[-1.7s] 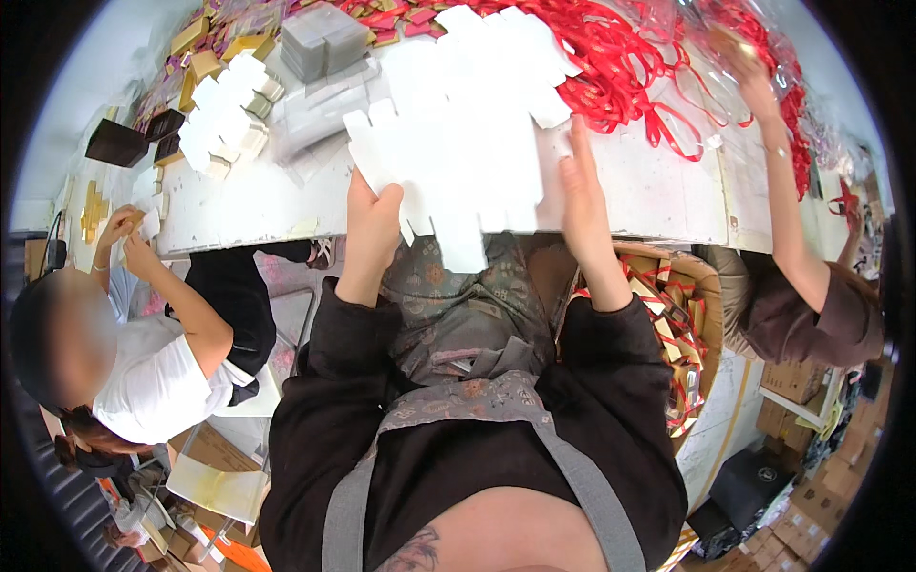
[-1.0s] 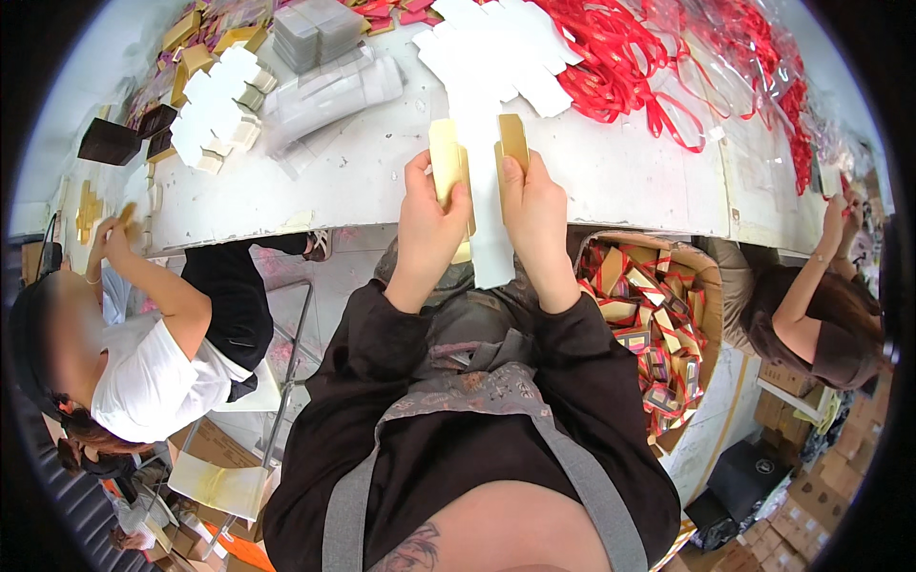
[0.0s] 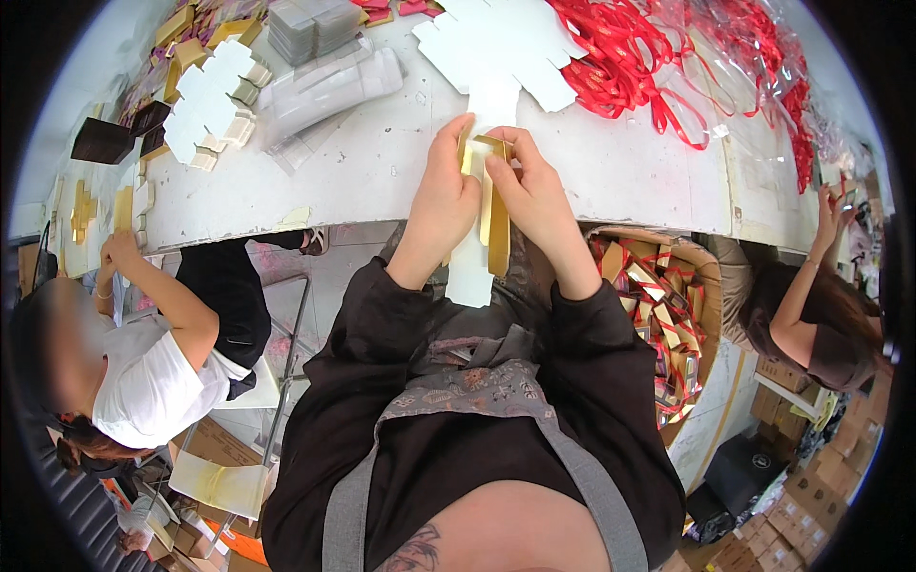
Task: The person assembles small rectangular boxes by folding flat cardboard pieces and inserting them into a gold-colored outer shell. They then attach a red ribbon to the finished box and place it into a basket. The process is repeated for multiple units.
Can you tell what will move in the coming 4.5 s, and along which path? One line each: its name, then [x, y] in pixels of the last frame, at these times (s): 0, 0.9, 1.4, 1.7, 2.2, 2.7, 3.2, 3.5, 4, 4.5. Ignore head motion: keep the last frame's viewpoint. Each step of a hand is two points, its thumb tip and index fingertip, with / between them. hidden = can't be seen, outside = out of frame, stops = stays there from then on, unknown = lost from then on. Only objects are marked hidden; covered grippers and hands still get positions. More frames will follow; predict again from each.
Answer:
white and gold cardboard box blank: [479, 200] [481, 220] [487, 223] [474, 109] [493, 159] [494, 199] [493, 206] [473, 214] [307, 198] [304, 185]
bundle of long clear plastic sleeves: [331, 92] [331, 92] [331, 92] [331, 92] [331, 92] [331, 92] [331, 92] [331, 92] [323, 98] [359, 129]
left hand: [461, 174]/[464, 120] [482, 190]/[494, 153] [476, 160]/[476, 152] [442, 121]/[447, 95] [462, 167]/[456, 96] [471, 179]/[476, 139] [485, 178]/[491, 142] [448, 167]/[455, 148] [295, 169]/[279, 143] [296, 148]/[307, 137]
right hand: [492, 163]/[495, 137] [498, 184]/[501, 165] [508, 171]/[515, 165] [502, 134]/[521, 92] [523, 167]/[541, 115] [509, 145]/[509, 138] [508, 171]/[508, 157] [473, 168]/[474, 156] [328, 82]/[374, 62] [354, 136]/[378, 124]

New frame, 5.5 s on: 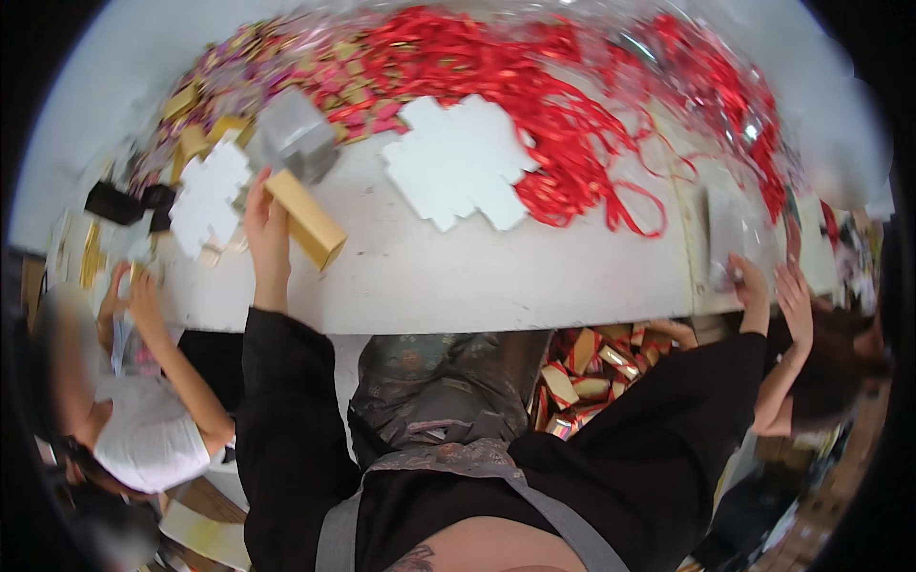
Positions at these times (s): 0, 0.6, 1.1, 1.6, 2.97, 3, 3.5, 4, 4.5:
white and gold cardboard box blank: [305, 219] [285, 167] [254, 159] [299, 265] [194, 240] [194, 237] [258, 229] [340, 296] [243, 201]
thick stack of clear plastic sheets: [296, 133] [296, 133] [304, 137] [416, 119] [707, 212] stops
thick stack of white box blanks: [212, 197] [212, 197] [212, 197] [212, 197] [212, 197] [212, 197] [283, 196] [279, 189] [279, 189]
left hand: [285, 188]/[279, 165] [264, 147]/[272, 135] [262, 146]/[277, 138] [349, 181]/[363, 173] [187, 236]/[192, 224] [188, 234]/[193, 222] [246, 225]/[246, 206] [290, 282]/[281, 259] [231, 233]/[224, 224]
right hand: [738, 262]/[735, 264] [342, 110]/[354, 105] [280, 130]/[314, 124] [429, 134]/[437, 94] [304, 202]/[305, 164] [283, 192]/[295, 157] [318, 191]/[331, 162] [420, 459]/[388, 448] [441, 247]/[446, 238]

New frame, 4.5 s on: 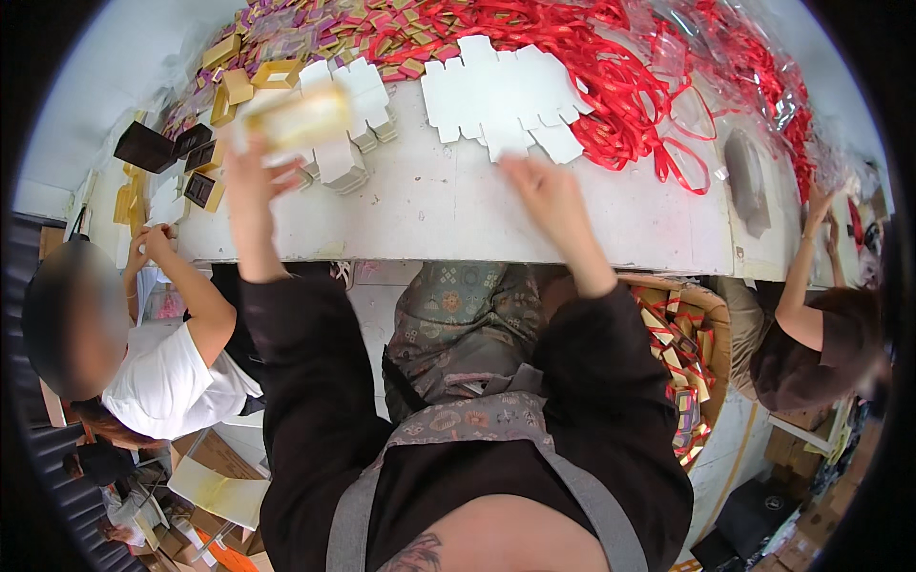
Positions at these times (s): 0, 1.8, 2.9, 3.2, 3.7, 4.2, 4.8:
white and gold cardboard box blank: [497, 94] [410, 219] [486, 231] [411, 202] [443, 215] [483, 238] [484, 226]
flat white cardboard box blank: hidden hidden hidden [512, 172] [523, 120] stops
left hand: [283, 148]/[273, 145] [368, 250]/[364, 215] [449, 218]/[435, 182] [389, 219]/[387, 199] [410, 192]/[372, 176] [463, 229]/[436, 201] [470, 231]/[445, 177]
right hand: [503, 175]/[506, 169] [517, 121]/[510, 105] [539, 204]/[528, 211] [537, 139]/[536, 154] [512, 202]/[467, 193] [502, 227]/[518, 214] [500, 233]/[509, 188]

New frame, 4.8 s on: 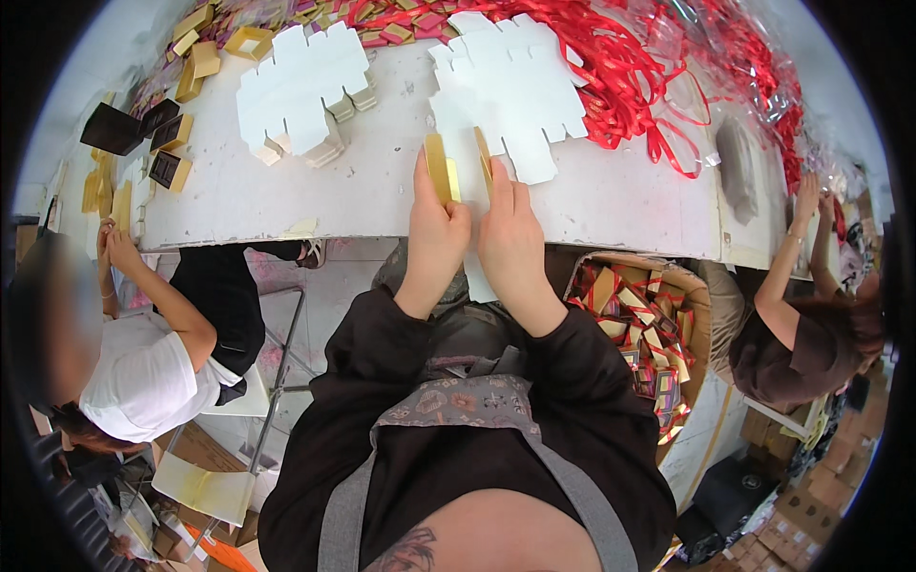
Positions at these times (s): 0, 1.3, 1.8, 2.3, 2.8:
white and gold cardboard box blank: [467, 200] [471, 258] [472, 258] [470, 258] [464, 238]
left hand: [452, 206]/[426, 147] [455, 231]/[455, 177] [455, 228]/[465, 187] [471, 230]/[495, 188] [446, 176]/[452, 172]
right hand: [484, 207]/[496, 161] [500, 217]/[491, 190] [503, 210]/[501, 185] [495, 219]/[491, 187] [488, 180]/[482, 167]

